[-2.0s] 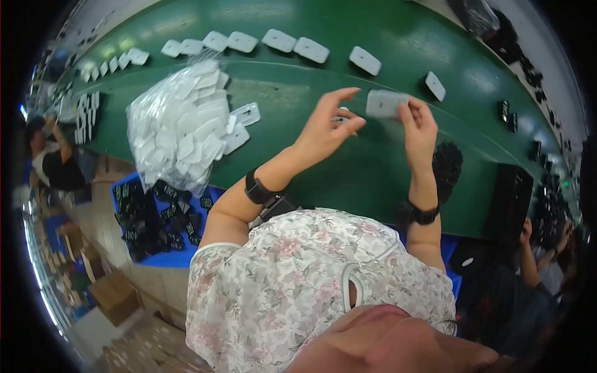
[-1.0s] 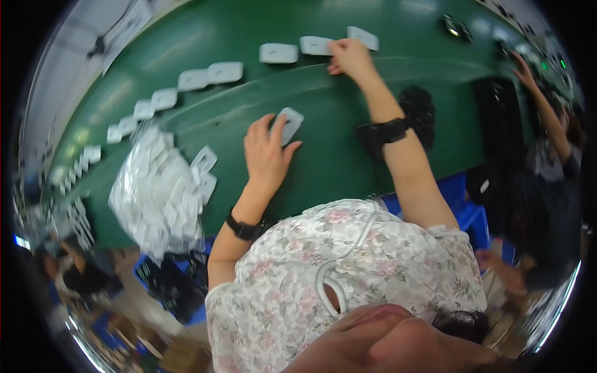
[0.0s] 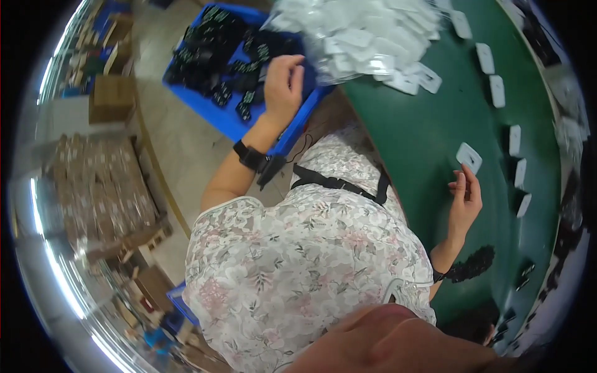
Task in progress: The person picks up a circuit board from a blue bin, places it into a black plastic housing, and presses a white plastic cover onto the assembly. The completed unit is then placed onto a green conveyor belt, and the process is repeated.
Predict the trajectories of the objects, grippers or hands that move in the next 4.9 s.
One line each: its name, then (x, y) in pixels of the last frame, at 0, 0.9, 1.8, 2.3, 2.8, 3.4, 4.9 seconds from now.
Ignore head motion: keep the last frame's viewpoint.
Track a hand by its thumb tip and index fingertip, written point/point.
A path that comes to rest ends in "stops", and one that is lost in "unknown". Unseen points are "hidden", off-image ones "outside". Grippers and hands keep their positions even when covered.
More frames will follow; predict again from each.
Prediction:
white plastic cover: (468, 159) (468, 159) (468, 159) (468, 159) (468, 159) (468, 159) (487, 172)
black plastic housing: hidden hidden hidden (289, 90) (266, 44) (473, 193) (487, 189)
black plastic housing: hidden hidden hidden (270, 86) (248, 59) (460, 190) (452, 202)
left hand: (300, 69)/(300, 59) (314, 92)/(303, 79) (313, 100)/(299, 81) (296, 100)/(284, 82) (266, 61)/(242, 50) (439, 193)/(463, 207) (471, 165)/(499, 162)
right hand: (460, 174)/(462, 163) (439, 141)/(437, 134) (438, 142)/(436, 135) (437, 143)/(435, 136) (436, 146)/(434, 139) (475, 195)/(483, 185) (487, 205)/(502, 196)

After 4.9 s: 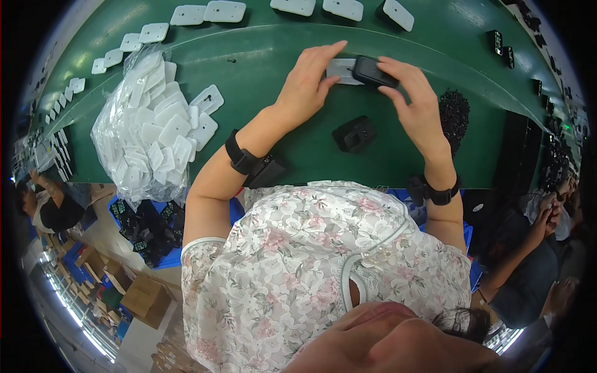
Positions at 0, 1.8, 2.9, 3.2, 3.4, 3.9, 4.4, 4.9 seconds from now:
white plastic cover: (344, 71) (439, 30) (443, 41) stops
black plastic housing: (373, 72) hidden hidden (443, 56) stops
black plastic housing: (354, 134) (357, 134) (336, 124) (248, 93) (241, 90) (227, 83) stops
left hand: (333, 78)/(343, 44) (355, 153)/(365, 108) (318, 133)/(338, 112) (247, 106)/(240, 81) (243, 103)/(233, 78) (228, 96)/(223, 71) stops
right hand: (388, 85)/(389, 61) (449, 30)/(444, 26) (458, 39)/(459, 28) (515, 202)/(516, 196) (428, 192)/(435, 189) (401, 209)/(400, 219) (393, 192)/(405, 199) (404, 202)/(413, 209)

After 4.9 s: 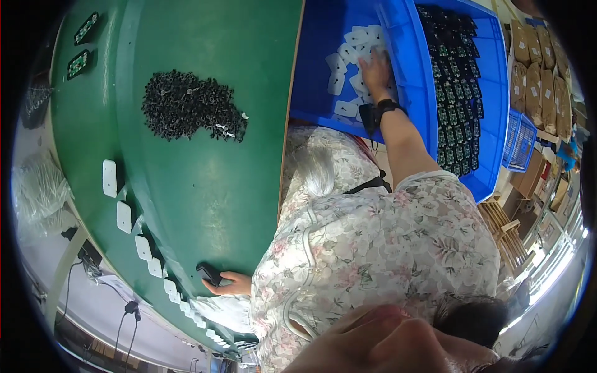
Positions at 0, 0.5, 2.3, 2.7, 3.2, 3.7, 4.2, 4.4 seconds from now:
right hand: (359, 57)/(373, 45) (337, 60)/(348, 50) (337, 100)/(339, 89) (343, 113)/(352, 104) (332, 111)/(343, 106) (307, 86)/(307, 84) (298, 84)/(295, 81) (291, 80)/(286, 72)

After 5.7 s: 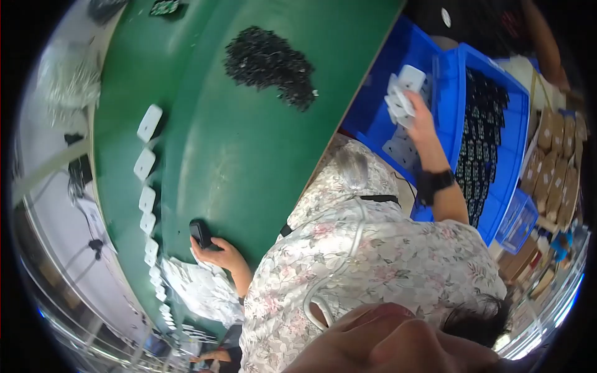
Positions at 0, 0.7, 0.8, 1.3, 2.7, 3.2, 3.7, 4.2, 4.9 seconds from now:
black plastic housing: (201, 234) (206, 239) (208, 244) (197, 240) (167, 165) (171, 162) (163, 222) (174, 230) (168, 219)
white plastic cover: hidden (190, 170) (192, 186) (191, 196) (191, 192) (192, 189) (191, 186) (189, 192) (186, 200)
white plastic cover: hidden hidden hidden (254, 133) (244, 154) stops
white plastic cover: (403, 97) (242, 175) (249, 187) stops
left hand: (210, 238)/(190, 237) (222, 230)/(202, 234) (226, 234)/(204, 239) (217, 232)/(194, 234) (202, 196)/(184, 192) (200, 199)/(182, 193) (195, 203)/(174, 195) (199, 208)/(180, 195) (195, 191)/(176, 187)
right hand: (408, 93)/(400, 87) (209, 160)/(205, 152) (206, 167)/(197, 158) (224, 129)/(206, 111) (194, 140)/(177, 139) (191, 144)/(175, 142) (190, 170)/(170, 170) (197, 185)/(178, 191) (184, 177)/(172, 170)

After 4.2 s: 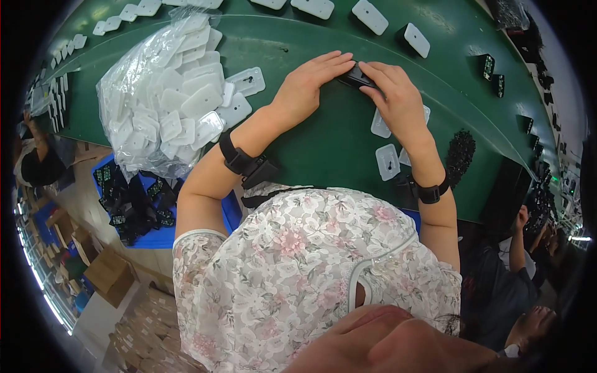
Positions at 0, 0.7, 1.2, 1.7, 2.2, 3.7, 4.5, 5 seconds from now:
black plastic housing: (357, 76) (373, 69) (457, 63) (437, 65) (427, 60) stops
white plastic cover: (358, 76) (365, 81) (451, 73) (443, 61) (434, 56) stops
white plastic cover: (382, 122) (382, 122) (382, 122) (382, 122) (384, 107) hidden (359, 88) (388, 89)
black plastic housing: (486, 66) (486, 66) (486, 66) (486, 66) (479, 59) (357, 95) (358, 76) (418, 68)
left hand: (318, 78)/(351, 61) (348, 77)/(356, 54) (398, 85)/(395, 75) (386, 128)/(390, 96) (375, 128)/(391, 90) (316, 101)/(346, 84) (344, 90)/(342, 69) (371, 90)/(368, 86)
right hand: (366, 87)/(362, 63) (379, 74)/(377, 54) (445, 71)/(445, 58) (437, 55)/(433, 49) (480, 55)/(490, 53) (365, 107)/(362, 84) (372, 82)/(363, 60) (394, 92)/(388, 69)

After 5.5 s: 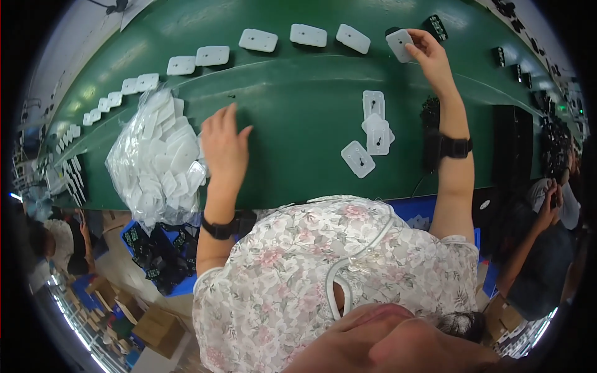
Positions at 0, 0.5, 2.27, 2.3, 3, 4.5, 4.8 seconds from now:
white plastic cover: (402, 45) (390, 43) (381, 44) stops
white plastic cover: (373, 104) (373, 104) (325, 118) (327, 117) hidden (412, 52) (405, 48)
black plastic housing: (392, 34) hidden (373, 53) (373, 53) (373, 53) hidden hidden
black plastic housing: (436, 28) (436, 28) (405, 86) (404, 85) (327, 110) hidden hidden
left hand: (248, 128)/(234, 104) (298, 123)/(305, 99) (315, 110)/(336, 93) (316, 110)/(335, 93) (297, 116)/(315, 93) (357, 125)/(361, 106) (365, 139)/(390, 129)
right hand: (406, 43)/(403, 30) (390, 36)/(386, 34) (404, 89)/(405, 68) (404, 88)/(405, 68) (347, 113)/(336, 92) (414, 51)/(410, 38) (403, 45)/(398, 40)

